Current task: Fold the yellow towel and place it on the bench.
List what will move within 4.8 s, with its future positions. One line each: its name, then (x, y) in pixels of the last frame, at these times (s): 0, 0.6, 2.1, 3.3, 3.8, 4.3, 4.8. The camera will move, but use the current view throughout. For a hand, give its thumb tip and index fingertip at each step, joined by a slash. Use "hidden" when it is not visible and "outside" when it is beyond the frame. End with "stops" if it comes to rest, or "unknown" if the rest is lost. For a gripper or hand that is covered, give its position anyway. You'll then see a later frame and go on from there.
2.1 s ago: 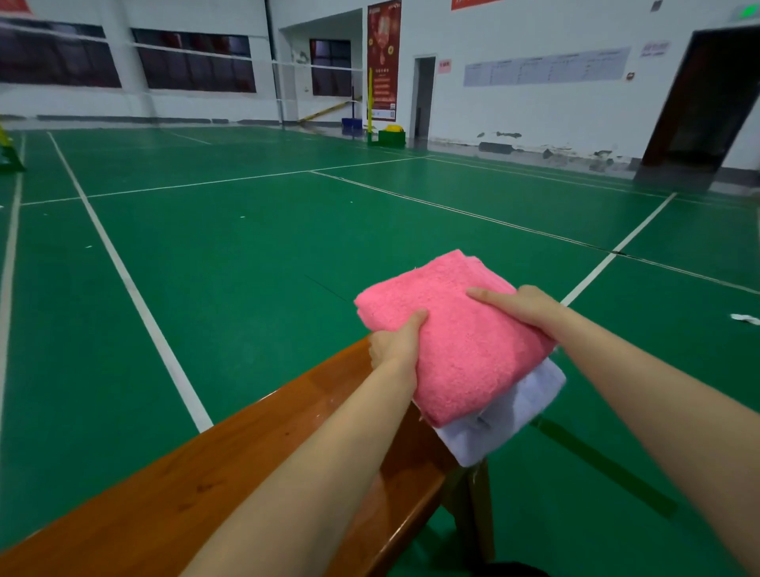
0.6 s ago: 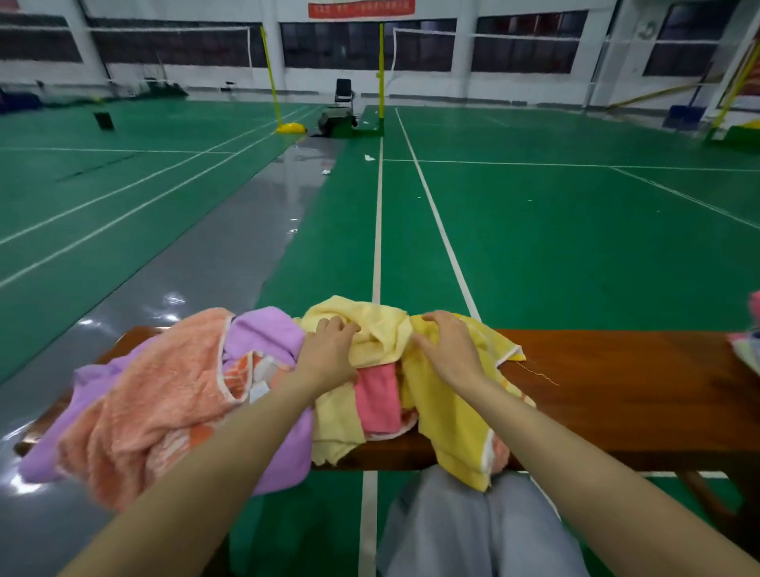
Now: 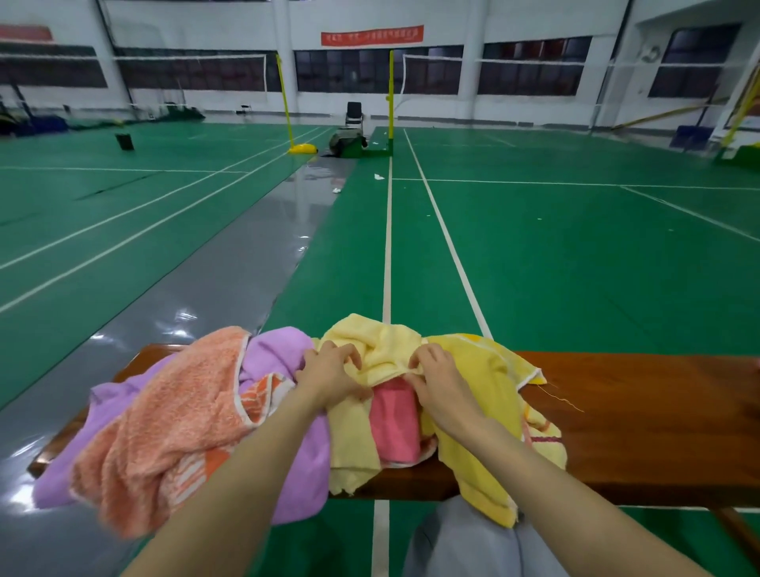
pale yellow towel: (368, 357) (414, 338) (463, 357) (574, 234) (569, 262) (598, 245) (695, 282)
left hand: (368, 389)/(360, 367) (358, 368)/(355, 364) (417, 308)/(410, 313) (490, 60)/(459, 94) (564, 97)/(550, 97) (614, 99)/(602, 47) (650, 156)/(640, 153)
right hand: (404, 367)/(408, 363) (573, 271)/(571, 274) (627, 290)/(645, 298) outside (598, 74)/(597, 113) (634, 74)/(638, 49) outside

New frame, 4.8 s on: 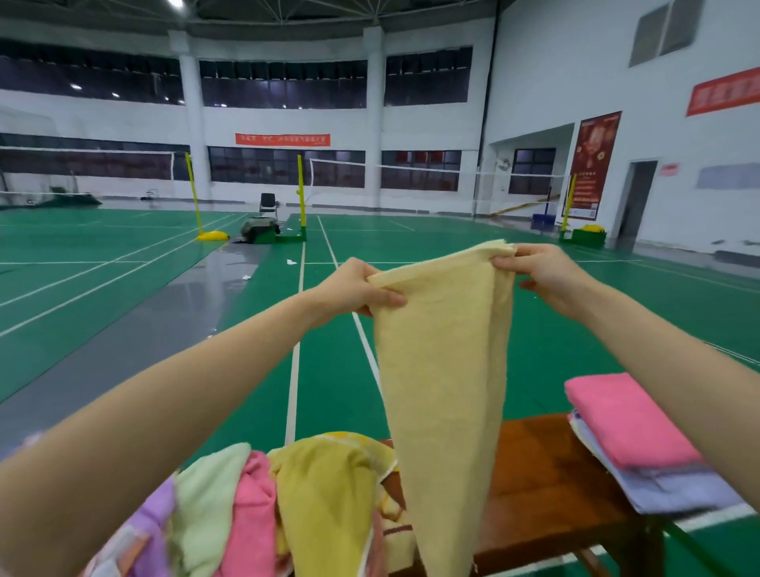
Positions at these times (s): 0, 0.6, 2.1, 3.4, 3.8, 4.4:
pale yellow towel: (445, 387) (515, 350) (497, 459) (638, 412) (644, 407) (583, 435)
left hand: (403, 301)/(394, 301) (473, 320)/(471, 318) (478, 436)/(463, 433) (625, 413)/(622, 399) (504, 426)/(500, 415) (303, 515)/(284, 472)
right hand: (490, 264)/(483, 257) (552, 317)/(557, 308) (510, 449)/(525, 456) (631, 398)/(624, 387) (586, 391)/(590, 378) (302, 491)/(316, 454)

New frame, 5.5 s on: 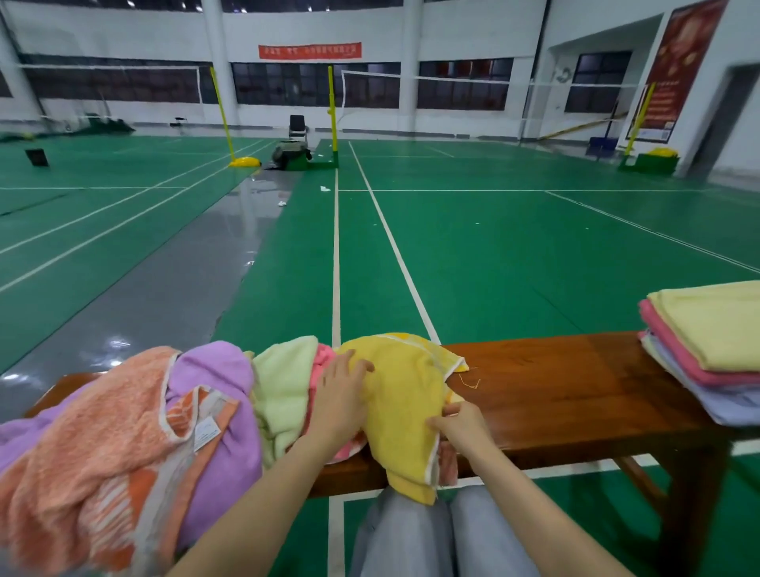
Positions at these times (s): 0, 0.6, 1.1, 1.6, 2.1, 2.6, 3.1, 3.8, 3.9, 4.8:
bright yellow towel with white trim: (401, 404) (395, 409) (372, 357) (367, 395) (363, 392) (363, 390) (366, 378) (382, 355) (383, 357) (383, 284)
left hand: (364, 392)/(373, 369) (381, 389)/(390, 391) (364, 303)/(357, 316) (357, 456)/(384, 454) (360, 494)/(377, 487) (359, 467)/(367, 464) (407, 368)/(405, 375) (434, 292)/(427, 281) (435, 287)/(418, 274) (402, 210)/(382, 201)
right hand: (424, 422)/(432, 422) (440, 389)/(424, 365) (429, 382)/(427, 369) (417, 352)/(414, 357) (411, 361)/(412, 367) (411, 366)/(411, 375) (410, 348)/(398, 351) (418, 274)/(415, 273) (416, 276)/(411, 271) (410, 120)/(415, 125)

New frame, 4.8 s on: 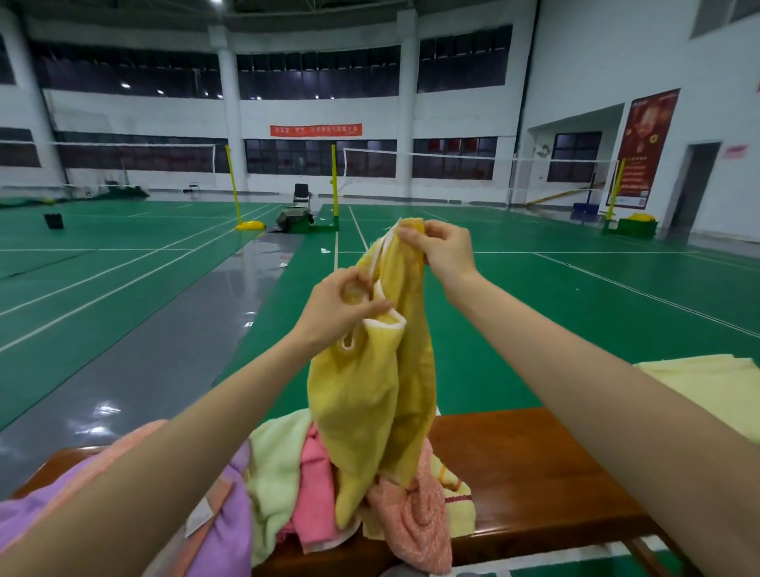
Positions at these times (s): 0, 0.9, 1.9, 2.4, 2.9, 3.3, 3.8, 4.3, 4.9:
bright yellow towel with white trim: (374, 369) (450, 366) (447, 367) (464, 348) (542, 314) (537, 483) (531, 459) (515, 458) (519, 453)
left hand: (391, 303)/(374, 295) (342, 246)/(345, 253) (332, 260)/(312, 258) (379, 241)/(376, 237) (455, 275)/(457, 272) (426, 497)/(425, 500) (433, 401)/(434, 403) (430, 402)/(425, 400) (436, 415)/(421, 408)
right hand: (396, 231)/(400, 235) (563, 239)/(567, 232) (577, 251)/(572, 240) (598, 260)/(592, 259) (680, 295)/(681, 290) (708, 567)/(703, 564) (645, 441)/(643, 440) (600, 426)/(603, 429) (599, 460)/(645, 475)

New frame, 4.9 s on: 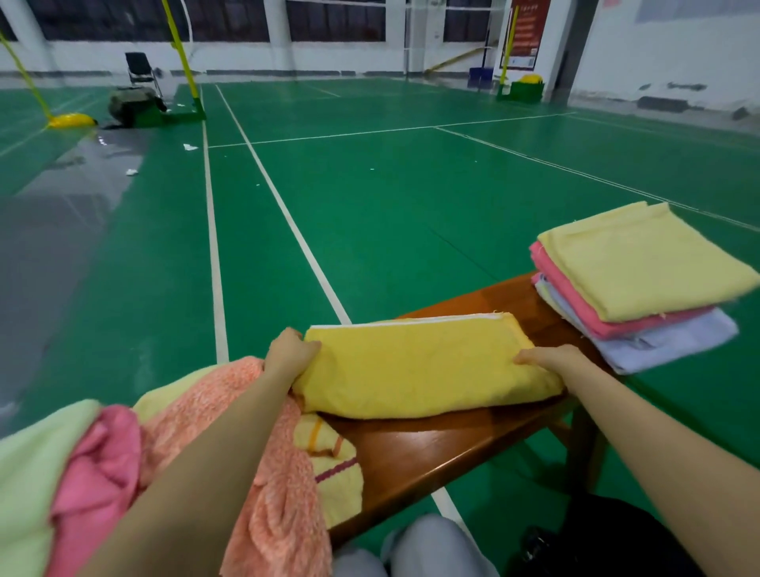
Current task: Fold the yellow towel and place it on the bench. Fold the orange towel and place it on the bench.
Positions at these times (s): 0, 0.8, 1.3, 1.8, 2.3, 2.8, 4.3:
bright yellow towel with white trim: (422, 366) (303, 377) (329, 364) (563, 263) (690, 225) (684, 233) (684, 254)
left hand: (316, 343)/(297, 336) (304, 353)/(295, 365) (316, 339)/(309, 339) (459, 272)/(487, 290) (611, 225)/(561, 194) (631, 234)/(629, 218) (230, 444)/(239, 431)
right hand: (511, 354)/(556, 356) (283, 376)/(296, 361) (365, 341)/(387, 341) (565, 239)/(537, 247) (712, 223)/(716, 215) (630, 241)/(621, 223) (269, 419)/(267, 407)

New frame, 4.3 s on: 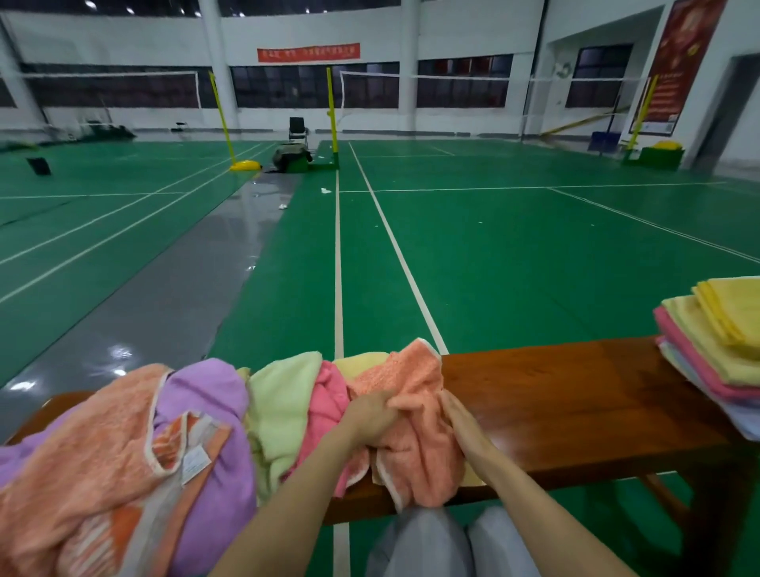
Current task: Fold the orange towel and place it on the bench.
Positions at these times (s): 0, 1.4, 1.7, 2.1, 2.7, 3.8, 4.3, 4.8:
orange towel with leaf border: (410, 422) (424, 343) (432, 339) (428, 351) (431, 320) (446, 336) (463, 322) (464, 321)
left hand: (403, 399)/(402, 397) (372, 291)/(398, 364) (403, 311)/(407, 333) (343, 323)/(342, 312) (399, 294)/(418, 320) (417, 226)/(425, 232) unknown
right hand: (436, 386)/(424, 384) (456, 242)/(457, 246) (471, 238)/(482, 245) (514, 240)/(521, 252) (499, 200)/(500, 213) (496, 236)/(489, 237) (484, 147)/(473, 150) (508, 137)/(484, 145)

